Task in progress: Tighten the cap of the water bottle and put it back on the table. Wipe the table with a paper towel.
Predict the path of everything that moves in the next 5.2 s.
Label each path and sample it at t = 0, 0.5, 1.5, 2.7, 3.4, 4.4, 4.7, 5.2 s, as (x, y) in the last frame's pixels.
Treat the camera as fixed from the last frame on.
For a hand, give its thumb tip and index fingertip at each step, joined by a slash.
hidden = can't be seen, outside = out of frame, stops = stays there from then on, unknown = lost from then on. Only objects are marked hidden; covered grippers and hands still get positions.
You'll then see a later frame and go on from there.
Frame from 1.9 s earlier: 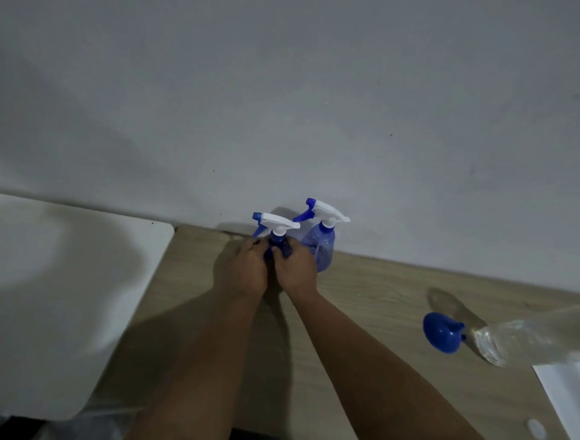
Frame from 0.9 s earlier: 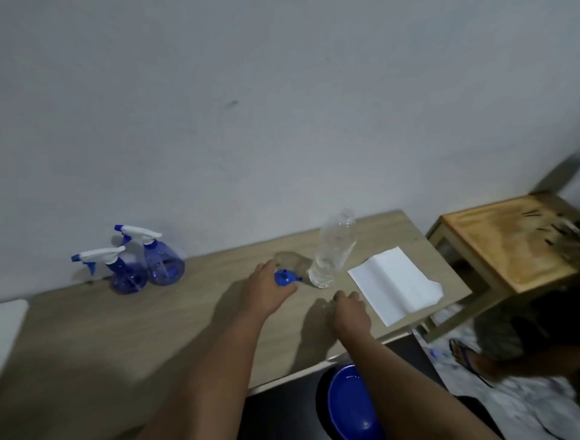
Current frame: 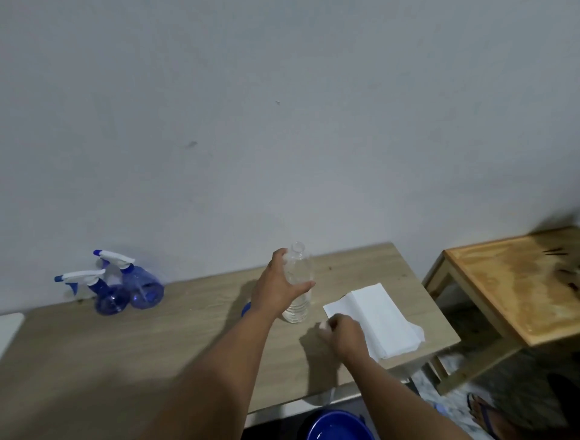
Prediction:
blue funnel: (246, 309) (246, 309) (246, 309) (263, 308) (264, 312) (251, 277) (247, 279) (246, 278)
clear plastic water bottle: (297, 281) (300, 286) (301, 292) (297, 282) (300, 280) (275, 239) stops
white bottle cap: (324, 327) (302, 244) hidden (299, 248) (304, 250) (273, 206) stops
left hand: (317, 283)/(289, 251) (321, 282)/(288, 248) (322, 289)/(293, 256) (276, 317)/(246, 280) (267, 320)/(253, 296) (254, 286)/(238, 267) (248, 290)/(229, 268) (281, 326)/(271, 299)
right hand: (319, 329)/(326, 330) (300, 251)/(299, 241) (294, 259)/(305, 249) (280, 275)/(301, 247) (283, 289)/(298, 264) (259, 244)/(279, 227) (261, 258)/(292, 234) (326, 315)/(353, 309)

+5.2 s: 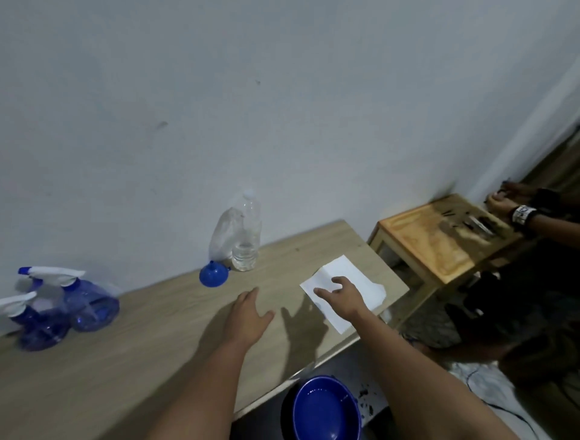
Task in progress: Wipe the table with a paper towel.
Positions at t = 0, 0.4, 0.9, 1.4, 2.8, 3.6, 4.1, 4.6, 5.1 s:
white paper towel sheet: (343, 290) (337, 293) (337, 291) (340, 290) (336, 279) (331, 262) (279, 280) (170, 320) (95, 371)
left hand: (273, 311)/(255, 288) (331, 310)/(311, 288) (353, 314)/(328, 294) (342, 299)/(325, 290) (340, 277)/(334, 263) (334, 255)/(340, 244) (265, 285)/(258, 272) (126, 340)/(132, 333) outside/(8, 378)
right hand: (314, 291)/(332, 282) (350, 275)/(359, 269) (360, 269)/(363, 264) (360, 271)/(360, 269) (373, 293)/(375, 293) (355, 263)/(355, 272) (307, 259)/(307, 244) (182, 295)/(168, 283) (106, 360)/(103, 344)

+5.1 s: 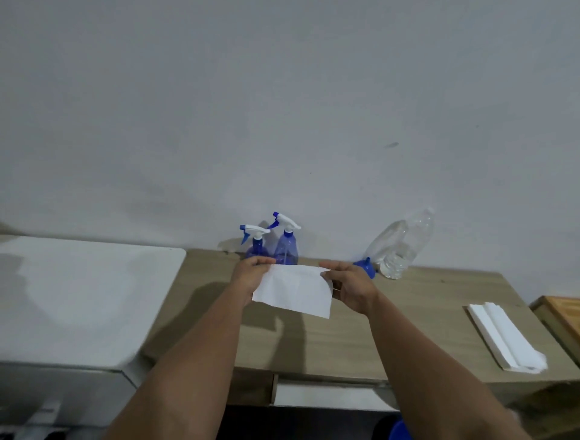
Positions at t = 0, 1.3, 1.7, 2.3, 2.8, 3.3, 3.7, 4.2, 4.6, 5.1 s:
white paper towel sheet: (295, 289) (248, 274) (226, 285) (225, 284) (280, 287) (383, 299) (467, 339) (365, 329) (272, 318) (175, 318)
left hand: (268, 268)/(274, 263) (215, 257)/(215, 258) (196, 268)/(197, 264) (196, 269)/(191, 263) (237, 284)/(226, 271) (298, 300)/(283, 286) (319, 309)/(305, 293) (259, 302)/(240, 292) (182, 298)/(168, 287) (132, 307)/(117, 297)
right hand: (322, 278)/(318, 270) (275, 260)/(272, 263) (253, 276)/(252, 272) (193, 301)/(211, 278) (251, 304)/(270, 281) (356, 311)/(375, 292) (428, 334)/(459, 331) (319, 329)/(358, 322) (223, 319)/(268, 311) (134, 342)/(169, 312)

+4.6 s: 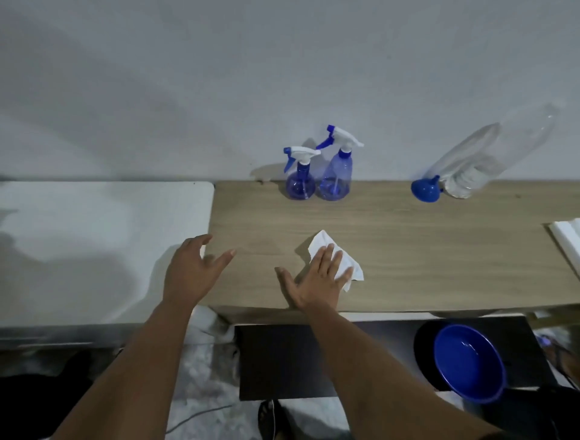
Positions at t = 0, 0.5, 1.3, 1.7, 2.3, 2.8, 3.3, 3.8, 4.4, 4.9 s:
white paper towel sheet: (335, 259) (224, 268) (365, 303) (508, 294) (451, 302) (289, 294) (273, 307) (479, 303) outside outside
left hand: (233, 250)/(211, 236) (177, 267)/(153, 254) (335, 281)/(309, 269) (438, 291)/(404, 274) (395, 288)/(364, 273) (239, 295)/(220, 289) (248, 281)/(240, 280) (481, 290)/(490, 282) outside outside
right hand: (281, 266)/(327, 250) (186, 299)/(214, 260) (348, 355)/(350, 295) (477, 330)/(489, 283) (418, 354)/(437, 295) (288, 319)/(272, 288) (272, 298)/(260, 298) (504, 305)/(514, 284) outside outside

